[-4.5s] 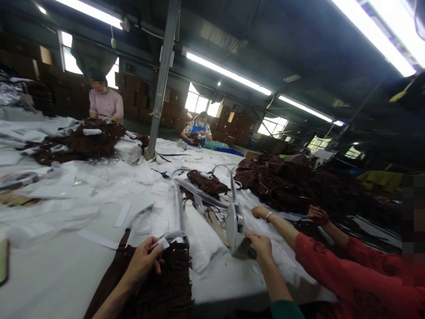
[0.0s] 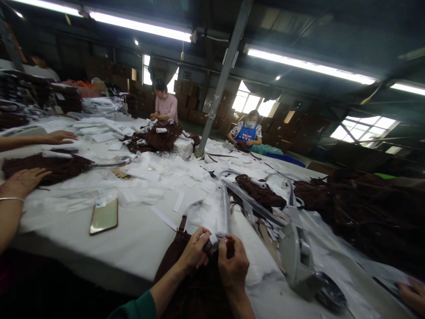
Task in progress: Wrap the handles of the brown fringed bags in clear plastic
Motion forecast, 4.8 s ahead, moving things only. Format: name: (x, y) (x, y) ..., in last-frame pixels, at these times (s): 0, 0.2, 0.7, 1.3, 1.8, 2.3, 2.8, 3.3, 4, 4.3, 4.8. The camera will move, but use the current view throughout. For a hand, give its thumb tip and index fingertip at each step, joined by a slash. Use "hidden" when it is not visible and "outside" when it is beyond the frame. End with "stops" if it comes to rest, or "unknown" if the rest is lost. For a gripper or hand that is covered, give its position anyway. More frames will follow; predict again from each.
brown fringed bag with plastic-sleeved handles: (198, 285) (199, 285) (193, 283) (192, 286) (188, 277) (189, 269) (189, 266) (189, 266) (189, 268) (188, 271) (189, 271)
left hand: (209, 231)/(211, 236) (203, 221)/(204, 229) (191, 201)/(189, 209) (202, 244)/(209, 242) (190, 224)/(187, 229) (182, 224)/(181, 229) (174, 231)/(172, 236) (174, 225)/(175, 232) (170, 229)/(169, 233) (191, 224)/(187, 229) (202, 229)/(197, 233)
right hand: (220, 239)/(222, 234) (215, 239)/(217, 229) (216, 240)/(218, 232) (215, 229)/(208, 228) (214, 207)/(210, 206) (201, 205)/(201, 203) (205, 205)/(205, 208) (208, 208)/(208, 206) (203, 211)/(205, 207) (205, 214)/(205, 210) (210, 230)/(205, 217)

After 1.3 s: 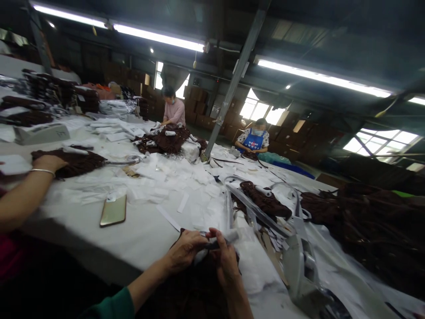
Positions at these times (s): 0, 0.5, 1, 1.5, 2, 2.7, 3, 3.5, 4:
brown fringed bag with plastic-sleeved handles: (193, 285) (190, 276) (191, 268) (190, 266) (191, 266) (191, 267) stops
left hand: (204, 245)/(211, 244) (194, 224)/(191, 229) (186, 225)/(184, 229) (178, 230)/(176, 235) (179, 225)/(178, 232) (174, 228)/(173, 232) (195, 224)/(191, 229) (206, 230)/(200, 234) (199, 231)/(196, 235)
right hand: (218, 232)/(211, 231) (219, 210)/(214, 209) (206, 207)/(205, 205) (210, 208)/(209, 211) (213, 211)/(212, 209) (207, 213)/(210, 209) (209, 216)/(209, 212) (213, 233)/(209, 219) (216, 224)/(217, 220)

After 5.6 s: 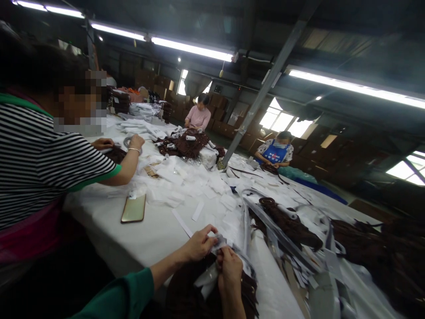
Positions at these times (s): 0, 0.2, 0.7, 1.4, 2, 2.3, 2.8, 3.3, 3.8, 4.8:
brown fringed bag with plastic-sleeved handles: (206, 291) (207, 292) (207, 291) (206, 289) (207, 292) (211, 300) (215, 301) (220, 303) (221, 308) (216, 309)
left hand: (218, 239)/(218, 236) (221, 243)/(221, 246) (217, 246)/(216, 252) (214, 237)/(211, 249) (215, 232)/(214, 241) (214, 232)/(209, 242) (214, 236)/(212, 244) (215, 246)/(212, 242) (218, 254)/(220, 252) (215, 260)/(216, 262)
right hand: (220, 240)/(221, 251) (223, 245)/(226, 252) (221, 245)/(224, 253) (214, 247)/(214, 244) (213, 243)/(211, 243) (213, 242)/(208, 246) (213, 244)/(209, 250) (217, 249)/(214, 259) (228, 253)/(218, 261) (222, 254)/(215, 262)

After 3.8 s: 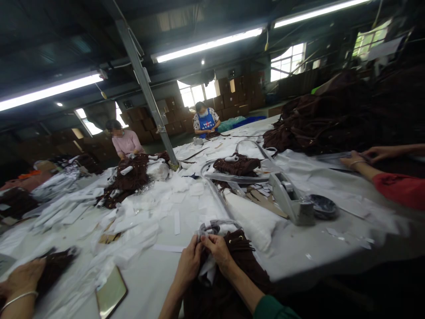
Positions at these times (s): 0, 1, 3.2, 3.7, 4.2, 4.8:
brown fringed bag with plastic-sleeved handles: (224, 275) (224, 279) (224, 261) (207, 263) (215, 269) (219, 272)
white and tan cardboard strip: (169, 248) (169, 248) hidden (158, 244) (172, 220) (195, 228)
left hand: (200, 241)/(203, 237) (202, 247)/(206, 247) outside (14, 277)/(41, 279) (180, 240)/(183, 238) (171, 243)/(181, 244)

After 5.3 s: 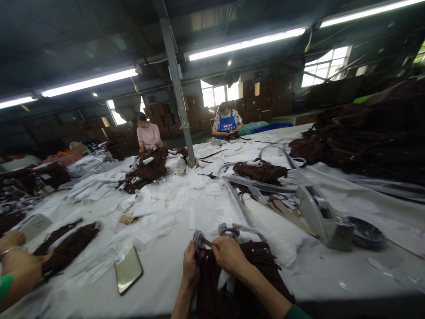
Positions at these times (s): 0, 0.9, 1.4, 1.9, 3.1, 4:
brown fringed bag with plastic-sleeved handles: (239, 279) (240, 278) (240, 279) (236, 275) (233, 276) (226, 284)
left hand: (194, 239)/(201, 244) (200, 241)/(207, 242) (205, 240)/(211, 249) (215, 236)/(220, 240) (217, 237)/(218, 235) (210, 236)/(214, 249)
right hand: (214, 244)/(215, 252) (209, 242)/(207, 251) (209, 232)/(210, 249) (216, 225)/(219, 238) (216, 231)/(222, 245) (215, 239)/(220, 247)

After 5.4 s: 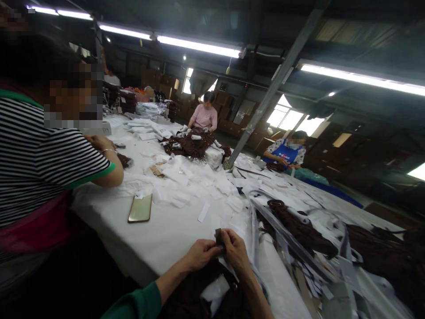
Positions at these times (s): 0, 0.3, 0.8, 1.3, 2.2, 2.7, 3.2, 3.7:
brown fringed bag with plastic-sleeved handles: (206, 291) (207, 290) (205, 296) (207, 300) (206, 295) (204, 299) (220, 267) (220, 267)
white and tan cardboard strip: (218, 236) (214, 234) (218, 237) (220, 240) (218, 238) (220, 240) (247, 192) (231, 223)
left hand: (222, 248)/(220, 257) (221, 245)/(218, 257) (222, 250)/(214, 260) (228, 264)/(218, 269) (225, 257)/(216, 261) (226, 242)/(218, 248) (250, 191)/(247, 199) (231, 225)/(229, 230)
right hand: (224, 229)/(220, 234) (238, 248)/(235, 243) (233, 266)/(226, 262) (225, 247)/(224, 255) (227, 257)/(218, 249) (223, 258)/(215, 248) (250, 207)/(244, 200) (234, 240)/(230, 230)

